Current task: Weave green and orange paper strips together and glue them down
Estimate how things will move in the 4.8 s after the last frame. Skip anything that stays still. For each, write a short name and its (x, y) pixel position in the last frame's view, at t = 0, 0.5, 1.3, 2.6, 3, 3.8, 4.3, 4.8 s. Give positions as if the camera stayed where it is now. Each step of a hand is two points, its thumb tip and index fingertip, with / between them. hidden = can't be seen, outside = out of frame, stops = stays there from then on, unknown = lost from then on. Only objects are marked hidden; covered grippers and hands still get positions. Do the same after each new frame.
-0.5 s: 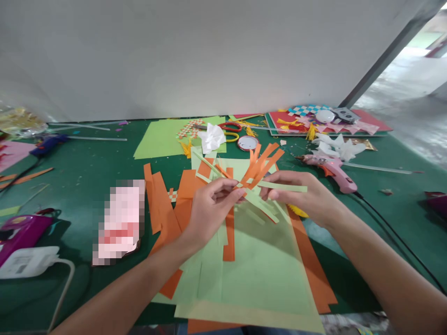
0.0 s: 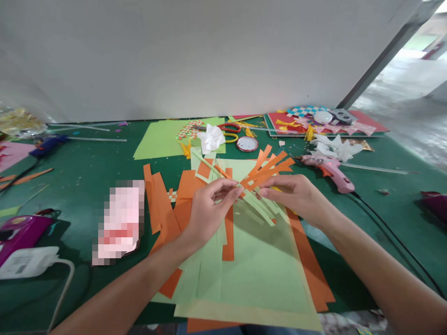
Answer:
woven green and orange paper strips: (248, 186) (249, 188) (249, 189) (248, 190) (251, 192) stops
left hand: (243, 189)/(240, 190) (244, 188)/(241, 190) (246, 191)/(244, 194) (247, 200)/(244, 181) (248, 205)/(252, 193) (251, 203)/(247, 184) (255, 207)/(251, 187) (248, 195)/(246, 182)
right hand: (258, 192)/(257, 195) (255, 191)/(258, 200) (256, 193)/(259, 201) (254, 190)/(260, 198) (256, 189)/(267, 199) (257, 188)/(266, 199) (256, 192)/(257, 199) (255, 195)/(258, 202)

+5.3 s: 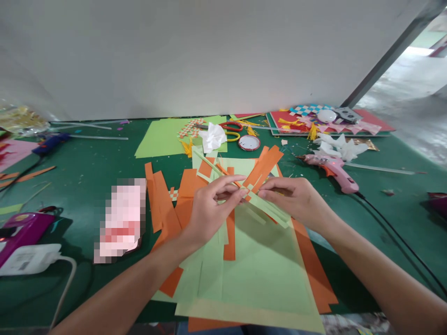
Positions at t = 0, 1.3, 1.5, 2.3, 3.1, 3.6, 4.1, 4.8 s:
left hand: (247, 193)/(246, 180) (248, 196)/(249, 183) (249, 195)/(247, 187) (244, 190)/(247, 184) (244, 191)/(247, 183) (247, 191)/(246, 196) (246, 196)/(249, 188) (241, 189)/(248, 186)
right hand: (258, 191)/(258, 200) (257, 193)/(255, 200) (257, 193)/(257, 201) (256, 196)/(256, 204) (252, 197)/(250, 196) (250, 198)/(250, 200) (251, 196)/(248, 198) (252, 194)/(249, 196)

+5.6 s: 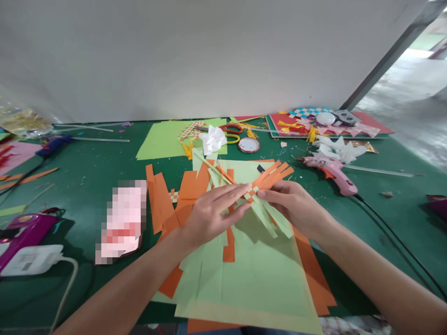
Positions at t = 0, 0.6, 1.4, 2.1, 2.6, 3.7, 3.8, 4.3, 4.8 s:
left hand: (247, 205)/(256, 188) (248, 200)/(250, 184) (248, 196)/(249, 188) (245, 194)/(244, 184) (244, 194)/(248, 186) (250, 203)/(255, 187) (251, 203)/(255, 187) (250, 199)/(249, 192) (250, 198)/(245, 212)
right hand: (257, 192)/(267, 202) (256, 194)/(257, 197) (272, 186)/(258, 182) (254, 198)/(254, 204) (252, 200)/(253, 206) (256, 190)/(275, 203) (257, 190)/(269, 202) (259, 190)/(265, 202) (254, 197)/(257, 203)

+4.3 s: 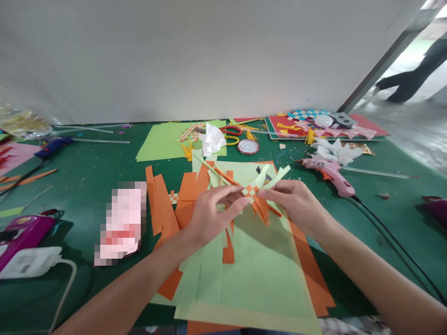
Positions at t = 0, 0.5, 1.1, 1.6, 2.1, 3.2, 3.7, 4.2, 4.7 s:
woven green and orange paper strips: (251, 194) (249, 194) (255, 195) (278, 183) (249, 232) (254, 230) (256, 227) stops
left hand: (250, 200)/(248, 194) (249, 199)/(245, 214) (248, 199)/(248, 216) (252, 222)/(259, 202) (227, 192)/(236, 186) (253, 237)/(246, 228) (245, 229)/(248, 229) (244, 229)/(245, 231) (250, 227)/(249, 233)
right hand: (258, 191)/(264, 203) (253, 198)/(256, 204) (258, 195)/(257, 196) (278, 182)/(292, 190) (246, 231)/(263, 233) (269, 234)/(262, 232) (267, 222)/(273, 231) (267, 219)/(272, 231) (264, 221)/(263, 225)

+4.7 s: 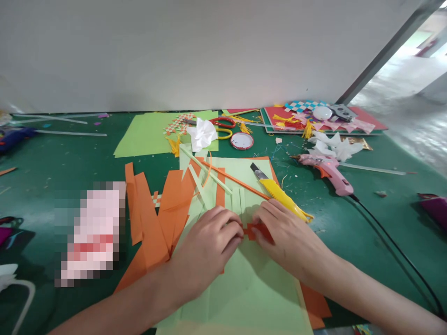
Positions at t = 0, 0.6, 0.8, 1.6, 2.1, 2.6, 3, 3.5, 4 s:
left hand: (242, 235)/(241, 241) (243, 237)/(245, 235) (236, 236)/(242, 238) (224, 238)/(242, 238) (244, 243)/(249, 240) stops
right hand: (258, 225)/(257, 230) (258, 225)/(258, 231) (264, 220)/(260, 225) (264, 223)/(266, 234) (265, 226)/(270, 240) (270, 226)/(255, 226) (263, 225)/(256, 232) (255, 227)/(251, 235) (260, 231)/(251, 234)

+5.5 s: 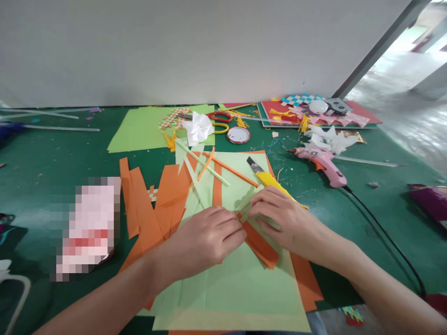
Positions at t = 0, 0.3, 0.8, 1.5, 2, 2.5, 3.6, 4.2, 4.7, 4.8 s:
woven green and orange paper strips: (242, 220) (245, 222) (246, 223) (246, 224) (246, 223) (251, 229) stops
left hand: (238, 234)/(245, 235) (236, 232)/(242, 236) (239, 234)/(243, 236) (243, 237)/(244, 238) (242, 239)/(252, 232) (245, 221)/(249, 226) (246, 223)/(245, 227) (247, 224)/(249, 228) stops
right hand: (258, 216)/(252, 224) (266, 222)/(260, 228) (267, 225)/(262, 230) (268, 227)/(266, 232) (272, 246)/(266, 249) (271, 253)/(269, 258) (269, 249)/(257, 237) (269, 250)/(256, 235) (266, 250)/(253, 230) (265, 249)/(254, 230)

